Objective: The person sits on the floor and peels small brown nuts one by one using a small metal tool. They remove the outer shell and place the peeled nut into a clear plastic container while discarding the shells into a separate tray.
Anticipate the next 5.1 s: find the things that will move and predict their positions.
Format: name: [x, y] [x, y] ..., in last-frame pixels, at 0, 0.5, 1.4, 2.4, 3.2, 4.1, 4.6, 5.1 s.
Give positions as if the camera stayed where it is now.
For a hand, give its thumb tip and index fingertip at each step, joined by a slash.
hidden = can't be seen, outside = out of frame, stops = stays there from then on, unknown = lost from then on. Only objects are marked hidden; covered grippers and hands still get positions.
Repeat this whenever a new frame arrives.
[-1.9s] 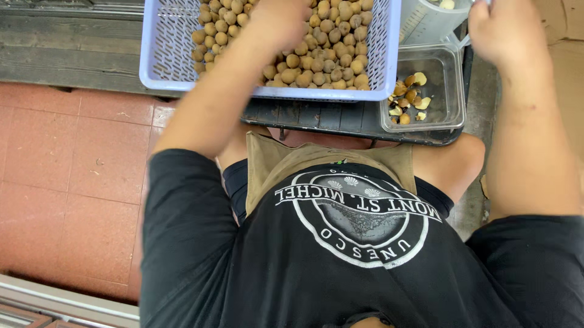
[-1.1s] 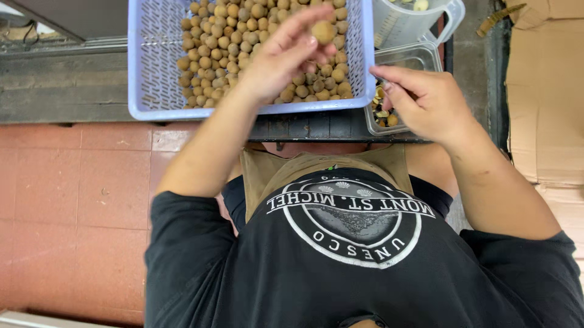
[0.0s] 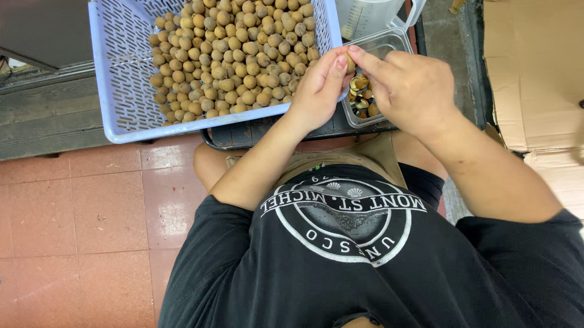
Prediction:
small metal peeling tool: [379, 69] [391, 68] [393, 66] [376, 74] [371, 75] [372, 60] [385, 61] [384, 52]
small round brown longan: [349, 63] [368, 78] [362, 60] [362, 69] [361, 74] [353, 54] [365, 60] [364, 68]
left hand: [344, 64]/[357, 56] [362, 76]/[379, 78] [355, 69]/[363, 45] [353, 60]/[365, 61] [362, 44]/[358, 80] [350, 32]/[345, 68] [359, 71]/[371, 43] [353, 66]/[364, 51]
right hand: [368, 73]/[351, 53] [396, 68]/[391, 50] [390, 80]/[392, 64] [379, 81]/[385, 73] [382, 87]/[388, 81] [379, 63]/[371, 78] [375, 63]/[378, 54] [378, 58]/[385, 50]

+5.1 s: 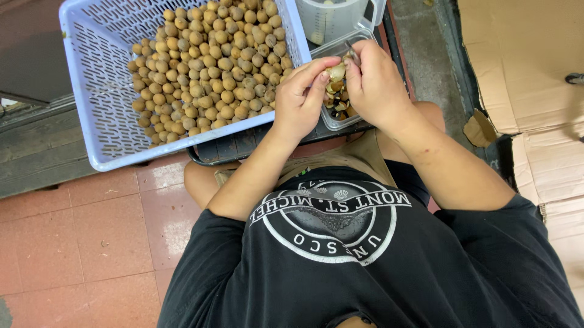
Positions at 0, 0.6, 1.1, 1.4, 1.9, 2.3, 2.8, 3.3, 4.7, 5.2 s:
small metal peeling tool: [353, 55] [359, 58] [335, 89] [336, 84] [378, 49] hidden hidden hidden [369, 48] [325, 79]
small round brown longan: [336, 72] [333, 64] [334, 76] [333, 65] [332, 48] [327, 51] [333, 57] [338, 64] hidden hidden
left hand: [324, 72]/[333, 56] [330, 78]/[329, 51] [331, 91]/[329, 77] [328, 86]/[329, 77] [317, 48]/[327, 28] [318, 56]/[322, 37] [330, 66]/[333, 59] [336, 58]/[344, 49] unknown
right hand: [348, 62]/[354, 53] [343, 69]/[340, 52] [338, 96]/[339, 81] [337, 90]/[342, 79] [366, 55]/[372, 52] [363, 72]/[352, 47] [356, 77]/[331, 60] [369, 72]/[342, 62] [372, 51]/[361, 44] [339, 84]/[311, 58]

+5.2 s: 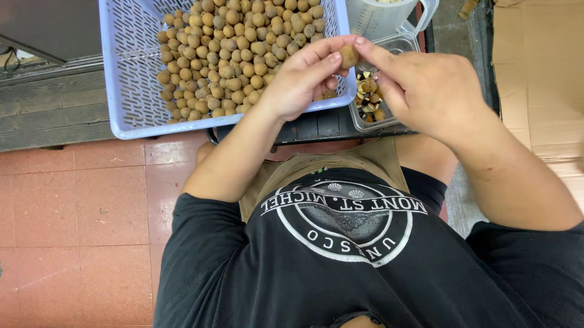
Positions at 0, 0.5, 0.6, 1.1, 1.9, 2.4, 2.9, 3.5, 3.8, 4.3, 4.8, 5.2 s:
small metal peeling tool: [367, 68] [383, 70] [385, 70] [397, 71] [391, 73] [387, 74] [387, 72] [391, 77] [381, 74] [381, 77] [385, 80] [387, 71]
small round brown longan: [348, 56] [357, 68] [359, 68] [377, 91] [372, 103] [369, 58] [371, 61] [374, 70] [371, 70] [368, 75] [369, 77] [371, 61]
left hand: [339, 57]/[357, 40] [354, 72]/[365, 59] [357, 72]/[367, 60] [372, 92]/[383, 90] [366, 94]/[378, 104] [362, 72]/[368, 44] [369, 74]/[374, 45] [366, 67]/[373, 60] [362, 56]/[370, 64] [367, 58]/[358, 81] [371, 58]/[362, 90] [364, 40]/[350, 76]
right hand: [381, 75]/[357, 44] [386, 85]/[363, 60] [383, 82]/[365, 59] [403, 77]/[395, 60] [392, 81]/[387, 67] [397, 88]/[397, 75] [390, 80]/[389, 72] [394, 84]/[399, 78] [390, 85]/[395, 81] [389, 86]/[393, 80] [389, 82]/[384, 92] [392, 67]/[381, 84]

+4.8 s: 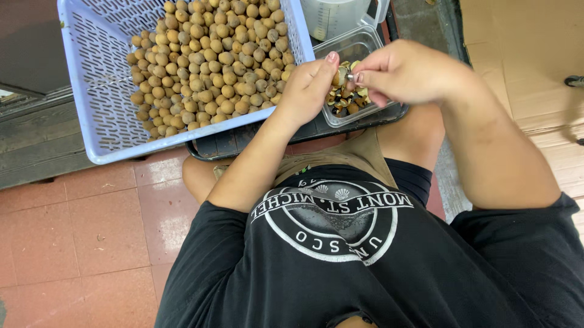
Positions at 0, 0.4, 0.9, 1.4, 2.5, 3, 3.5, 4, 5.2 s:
small metal peeling tool: [352, 77] [353, 68] [354, 63] [353, 67] [354, 57] [372, 51] [373, 64] [383, 60] hidden
small round brown longan: [337, 76] [336, 59] [328, 56] [339, 67] [335, 59] [336, 58] [339, 56] [338, 55] [346, 63]
left hand: [334, 57]/[332, 89] [326, 41]/[318, 77] [324, 42]/[324, 74] [333, 51]/[333, 81] [337, 71]/[340, 42] [333, 60]/[346, 42] [335, 67]/[338, 41] [331, 65]/[335, 44] [333, 54]/[343, 50]
right hand: [356, 78]/[353, 89] [357, 63]/[349, 81] [365, 63]/[355, 78] [361, 67]/[350, 79] [348, 61]/[348, 54] [361, 59]/[364, 56] [377, 80]/[369, 54] [368, 62]/[367, 52] [365, 75]/[347, 54]

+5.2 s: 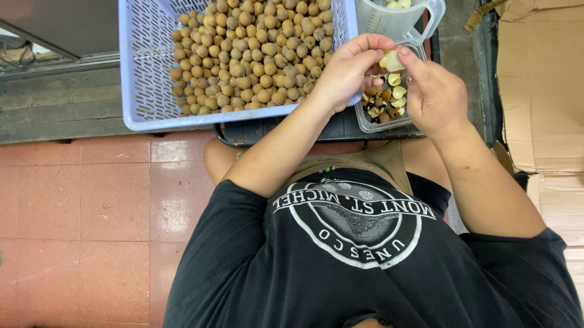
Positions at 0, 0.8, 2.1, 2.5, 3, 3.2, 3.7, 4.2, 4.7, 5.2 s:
small metal peeling tool: hidden [414, 57] hidden hidden [405, 72] [401, 74] [394, 79] [392, 69] [388, 68] [393, 73]
left hand: [380, 51]/[390, 48] outside [365, 61]/[373, 42] [370, 50]/[380, 52] [359, 59]/[377, 75] [360, 53]/[371, 80] [366, 63]/[384, 63] [369, 63]/[380, 42] [374, 61]/[382, 53] [376, 60]/[379, 55]
right hand: [412, 75]/[402, 50] [417, 69]/[417, 39] [397, 74]/[378, 45] [394, 72]/[381, 48] [408, 70]/[396, 52] [404, 85]/[392, 51] [392, 87]/[391, 64] [398, 82]/[397, 75] [393, 78]/[395, 71] [394, 79]/[405, 73]

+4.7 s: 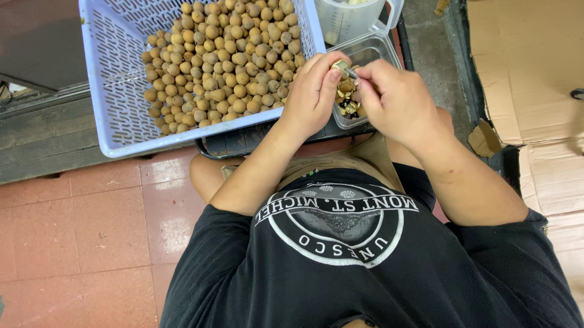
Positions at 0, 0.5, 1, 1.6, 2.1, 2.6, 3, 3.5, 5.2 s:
small metal peeling tool: [352, 74] [358, 78] [356, 83] [353, 78] [353, 74] [378, 69] [366, 64] [371, 57] [415, 2]
small round brown longan: [339, 69] [340, 73] [337, 83] [340, 80] [339, 71] [339, 59] [346, 67] [346, 65] hidden
left hand: [337, 69]/[345, 60] [337, 68]/[342, 62] [335, 55]/[329, 96] [338, 53]/[331, 94] [334, 44]/[338, 82] [335, 60]/[337, 57] [343, 76]/[348, 54] [339, 69]/[346, 54] [256, 25]/[256, 18]
right hand: [359, 82]/[360, 76] [359, 84]/[369, 77] [357, 88]/[361, 81] [360, 89]/[362, 80] [357, 77]/[350, 95] [373, 81]/[371, 80] [360, 69]/[358, 58] [363, 63]/[367, 57] [395, 11]/[391, 5]

